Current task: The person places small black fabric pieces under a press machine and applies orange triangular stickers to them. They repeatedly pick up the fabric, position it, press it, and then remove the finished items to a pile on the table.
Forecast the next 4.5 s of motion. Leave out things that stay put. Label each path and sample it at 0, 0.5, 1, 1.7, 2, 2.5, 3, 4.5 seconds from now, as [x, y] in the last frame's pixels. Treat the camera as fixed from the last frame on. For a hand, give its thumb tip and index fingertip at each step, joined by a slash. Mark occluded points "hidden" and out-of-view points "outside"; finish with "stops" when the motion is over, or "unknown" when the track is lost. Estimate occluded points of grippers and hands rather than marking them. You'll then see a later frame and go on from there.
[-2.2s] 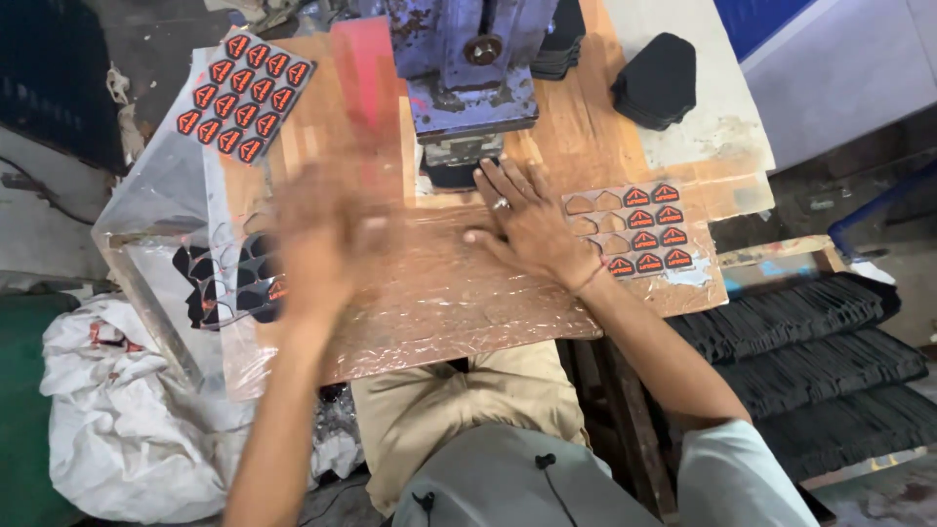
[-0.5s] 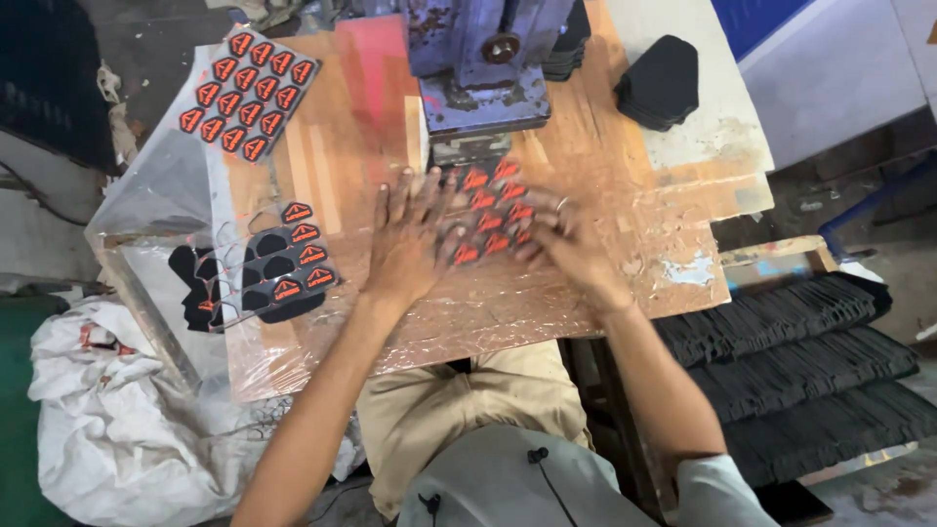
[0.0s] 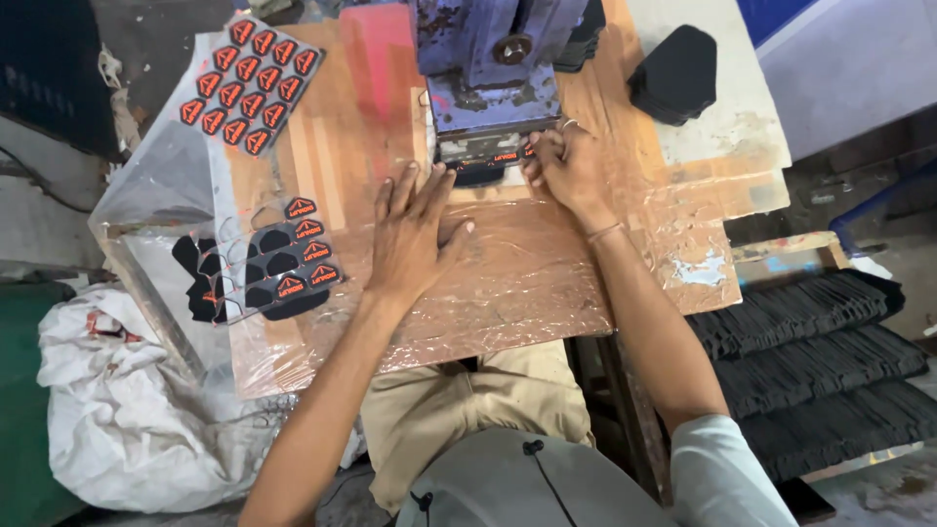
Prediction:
clear sheet of orange stickers (about two columns filled): [486, 152] [493, 157] [496, 148] [299, 249] stops
clear sheet of orange stickers (about one column filled): [275, 262] [275, 262] [275, 262] [394, 290] [427, 292] [572, 329] [567, 246] [656, 227]
black fabric piece: [286, 272] [286, 272] [286, 272] [387, 300] [433, 262] [452, 268] [190, 294] [208, 272]
left hand: [469, 225]/[448, 170] [470, 223]/[447, 168] [472, 221]/[451, 166] [396, 315]/[350, 296] [370, 224]/[344, 183] [477, 245]/[453, 249] [205, 277]/[172, 251] [420, 236]/[389, 169]
right hand: [534, 135]/[535, 144] [536, 136]/[530, 142] [541, 133]/[540, 141] [454, 311]/[454, 297] [471, 248]/[461, 240] [575, 345]/[553, 334] [615, 246]/[614, 227] [487, 273]/[493, 205]

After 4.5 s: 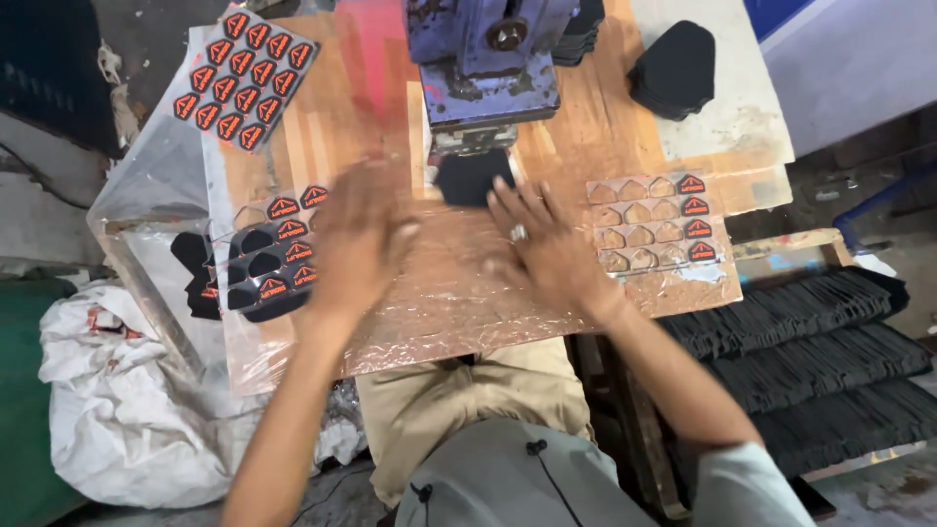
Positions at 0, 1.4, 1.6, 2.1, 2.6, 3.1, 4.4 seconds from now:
clear sheet of orange stickers (about two columns filled): [266, 252] [266, 252] [266, 252] [266, 252] [266, 252] [266, 252] [251, 290]
clear sheet of orange stickers (about one column filled): [651, 224] [651, 224] [660, 225] [537, 194] [446, 180] [445, 182] [433, 194]
black fabric piece: [271, 274] [271, 274] [271, 274] [271, 274] [271, 274] [271, 274] [230, 334]
left hand: [418, 228]/[388, 160] [472, 219]/[464, 170] [469, 219]/[457, 167] [472, 221]/[459, 164] [459, 213]/[455, 163] [455, 212]/[458, 162] [262, 318]/[228, 297]
right hand: [486, 266]/[493, 197] [511, 208]/[512, 175] [693, 217]/[766, 195] [581, 197]/[565, 184] [508, 187]/[506, 156] [502, 183]/[500, 157] [486, 319]/[480, 270]

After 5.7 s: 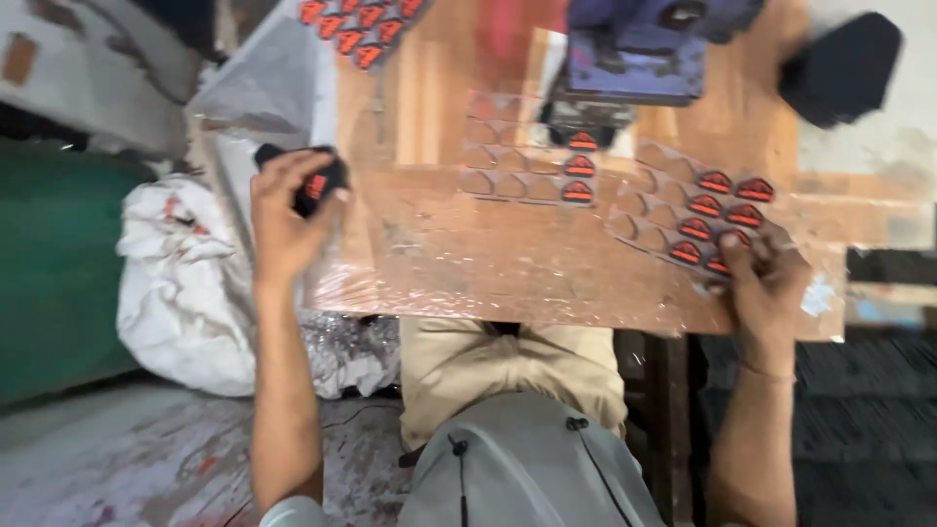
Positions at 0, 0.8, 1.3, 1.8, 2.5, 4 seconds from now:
clear sheet of orange stickers (about two columns filled): [691, 214] [797, 239] [797, 239] [797, 239] [797, 239] [585, 144]
clear sheet of orange stickers (about one column filled): [530, 152] [571, 151] [422, 230] [379, 219] stops
black fabric piece: [580, 129] [596, 114] [447, 153] [396, 148] stops
black fabric piece: hidden hidden [886, 63] [588, 132] [603, 116] [596, 121]
left hand: [342, 195]/[324, 157] [600, 121]/[590, 21] [433, 203]/[416, 125] [530, 163]/[515, 80] [570, 182]/[568, 120] [558, 170]/[572, 119]
right hand: [729, 240]/[736, 226] [847, 172]/[914, 131] outside/[932, 98] [583, 221]/[612, 150] [615, 179]/[631, 137] [641, 149]/[654, 110]

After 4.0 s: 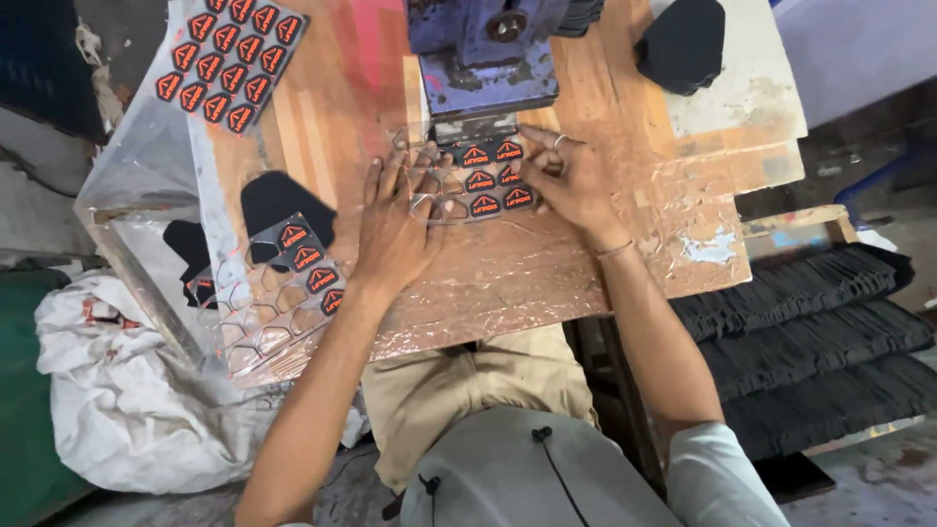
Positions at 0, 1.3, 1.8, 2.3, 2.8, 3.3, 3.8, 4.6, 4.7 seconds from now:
clear sheet of orange stickers (about two columns filled): [466, 176] [458, 174] [458, 174] [458, 174] [473, 174] [423, 216] [283, 259] stops
clear sheet of orange stickers (about one column filled): [278, 296] [441, 300] [447, 343] [572, 226] [672, 229] [672, 229] [672, 229] [672, 229] [684, 229]
black fabric piece: [284, 215] [428, 241] [440, 237] [187, 252] stops
black fabric piece: [474, 154] [474, 154] [474, 154] [474, 154] [477, 136] [392, 141] [285, 196] stops
black fabric piece: hidden hidden hidden hidden hidden [694, 47] [468, 152] [479, 142] [479, 142]
left hand: [447, 205]/[447, 157] [428, 239]/[421, 261] [442, 231]/[436, 215] [174, 284]/[129, 281] [493, 143]/[469, 60] [410, 189]/[372, 112] [419, 197]/[397, 126] [462, 206]/[451, 152] [462, 209]/[451, 155]
right hand: [519, 169]/[522, 131] [447, 274]/[446, 237] [481, 352]/[480, 341] [646, 198]/[642, 193] [736, 185]/[749, 168] [701, 90]/[713, 72] [488, 226]/[497, 158] [574, 226]/[598, 183] [693, 240]/[747, 214]

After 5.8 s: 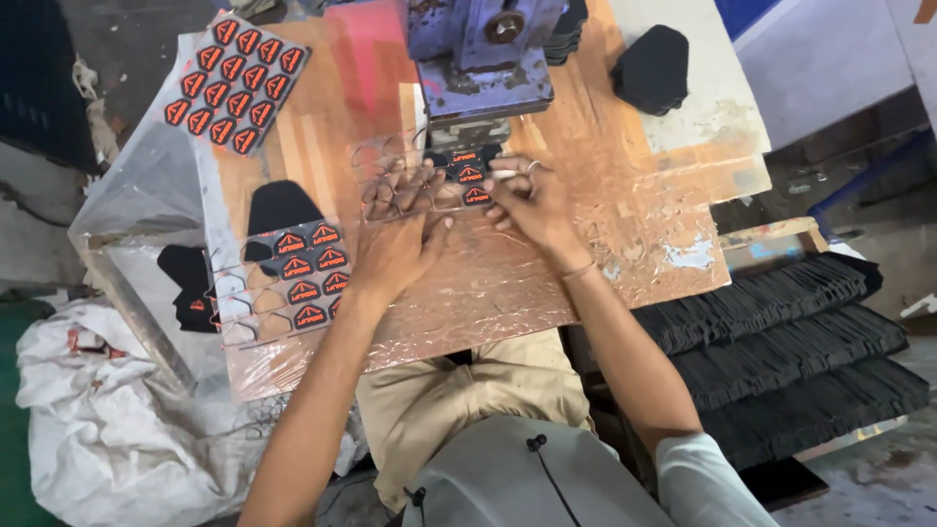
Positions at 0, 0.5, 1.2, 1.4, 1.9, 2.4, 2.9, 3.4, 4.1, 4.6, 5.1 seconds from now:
clear sheet of orange stickers (about two columns filled): [283, 283] [283, 283] [283, 283] [311, 276] [427, 316] [433, 367] [555, 228] [626, 231] stops
clear sheet of orange stickers (about one column filled): [425, 176] [421, 168] [422, 166] [415, 169] [415, 169] [415, 169] [415, 169] [430, 188] [354, 240] [291, 300] [278, 282]
black fabric piece: [283, 222] [283, 222] [283, 222] [311, 227] [387, 266] [422, 242] [195, 276] stops
black fabric piece: [464, 162] [464, 162] [464, 162] [464, 162] [464, 162] [464, 162] [464, 162] [459, 163] [358, 183] [303, 242] [295, 226]
black fabric piece: hidden hidden hidden hidden hidden hidden hidden hidden hidden [644, 69] [482, 212]
left hand: [445, 222]/[436, 171] [446, 216]/[437, 168] [444, 215]/[436, 168] [372, 231]/[325, 192] [405, 288]/[395, 272] [429, 229]/[412, 224] [136, 303]/[77, 296] [469, 167]/[442, 89] [363, 223]/[308, 140] [302, 280]/[286, 222] [292, 265]/[241, 193]
right hand: [487, 184]/[492, 167] [486, 180]/[486, 166] [490, 184]/[488, 167] [514, 227]/[508, 210] [459, 280]/[454, 253] [459, 406]/[443, 406] [607, 206]/[611, 188] [675, 183]/[698, 160] [670, 133]/[672, 128] [661, 90]/[663, 85] [532, 286]/[526, 273]

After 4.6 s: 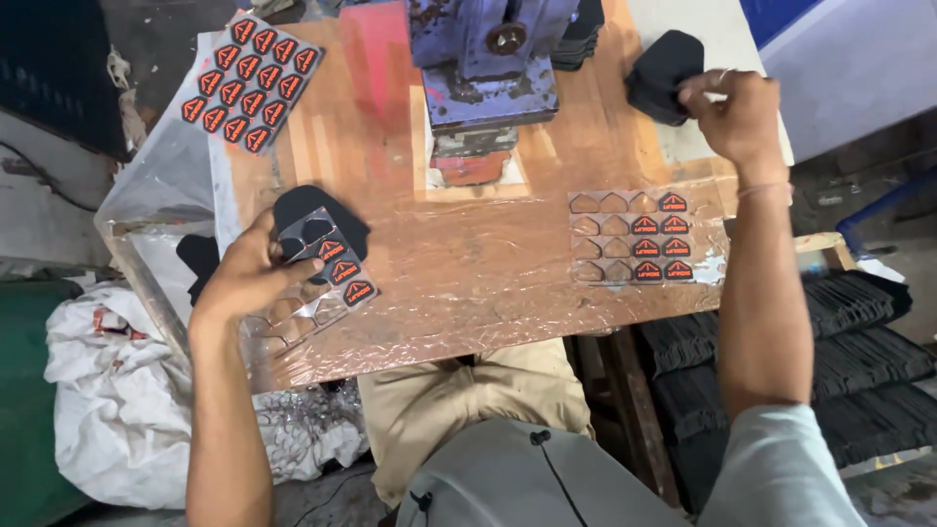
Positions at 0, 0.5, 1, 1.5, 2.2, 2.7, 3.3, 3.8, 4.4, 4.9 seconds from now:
clear sheet of orange stickers (about two columns filled): [631, 237] [631, 237] [631, 237] [631, 237] [631, 237] [631, 237] [613, 250] [471, 170] stops
clear sheet of orange stickers (about one column filled): [305, 285] [292, 267] [283, 264] stops
black fabric piece: [669, 73] [495, 209] [483, 230] [489, 235] [477, 167] stops
black fabric piece: hidden [519, 245] [607, 206] [633, 136] stops
left hand: [315, 266]/[304, 209] [307, 252]/[262, 178] [457, 256]/[463, 223] [439, 234]/[464, 199] [462, 218]/[452, 168] [462, 217]/[452, 172] [463, 220]/[455, 170] [461, 223]/[452, 173] [454, 213]/[451, 166] [456, 213]/[456, 165]
right hand: [685, 95]/[688, 90] [541, 286]/[536, 273] [672, 196]/[663, 199] [538, 271]/[544, 238] [493, 222]/[502, 165] [529, 238]/[548, 185] [685, 254]/[688, 247] [529, 170]/[527, 147] stops

